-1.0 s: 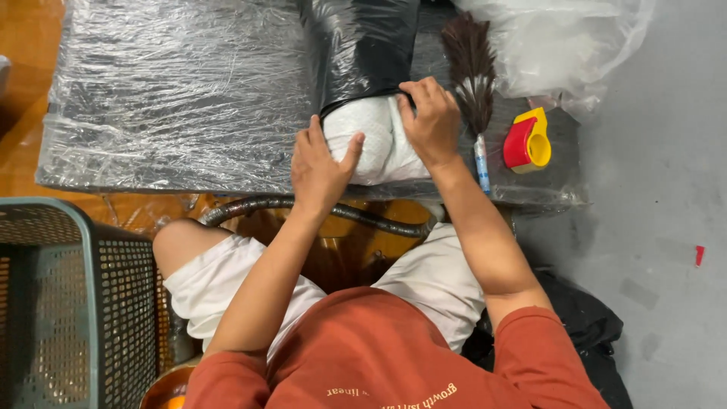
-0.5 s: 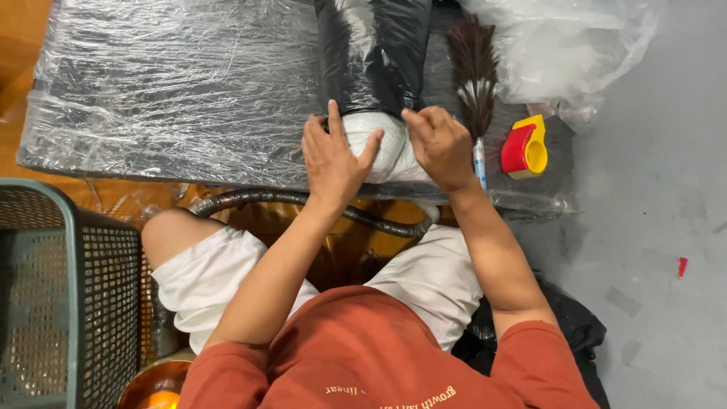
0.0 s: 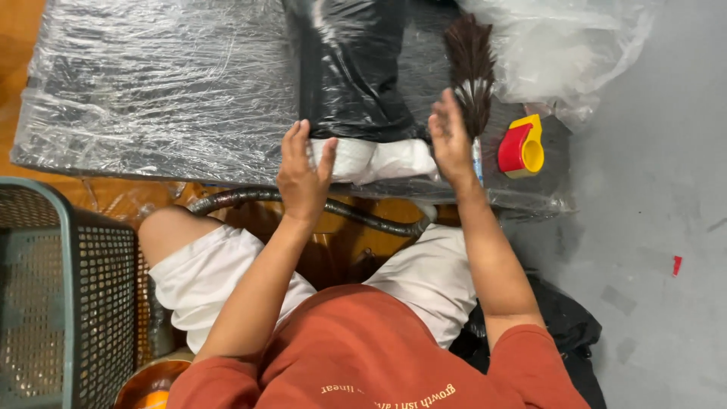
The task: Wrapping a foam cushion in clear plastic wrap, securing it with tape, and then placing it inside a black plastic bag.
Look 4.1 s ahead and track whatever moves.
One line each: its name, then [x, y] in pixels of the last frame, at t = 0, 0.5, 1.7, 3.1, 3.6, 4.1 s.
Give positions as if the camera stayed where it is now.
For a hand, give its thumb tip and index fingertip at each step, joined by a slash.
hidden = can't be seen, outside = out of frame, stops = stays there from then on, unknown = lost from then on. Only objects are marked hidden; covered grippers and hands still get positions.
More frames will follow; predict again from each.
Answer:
wrapped white cushion in black bag: [356, 82] [308, 83] [286, 74] stops
empty black plastic bag: hidden hidden hidden [591, 318] [612, 257] [391, 169]
left hand: [336, 143]/[308, 122] [267, 156]/[241, 136] [285, 164]/[261, 150] [323, 163]/[302, 131] [342, 176]/[344, 174] [376, 188]/[384, 191]
right hand: [433, 120]/[443, 97] [333, 143]/[361, 112] [276, 185]/[281, 157] [576, 289]/[601, 300] [568, 262]/[582, 267] [415, 213]/[431, 186]

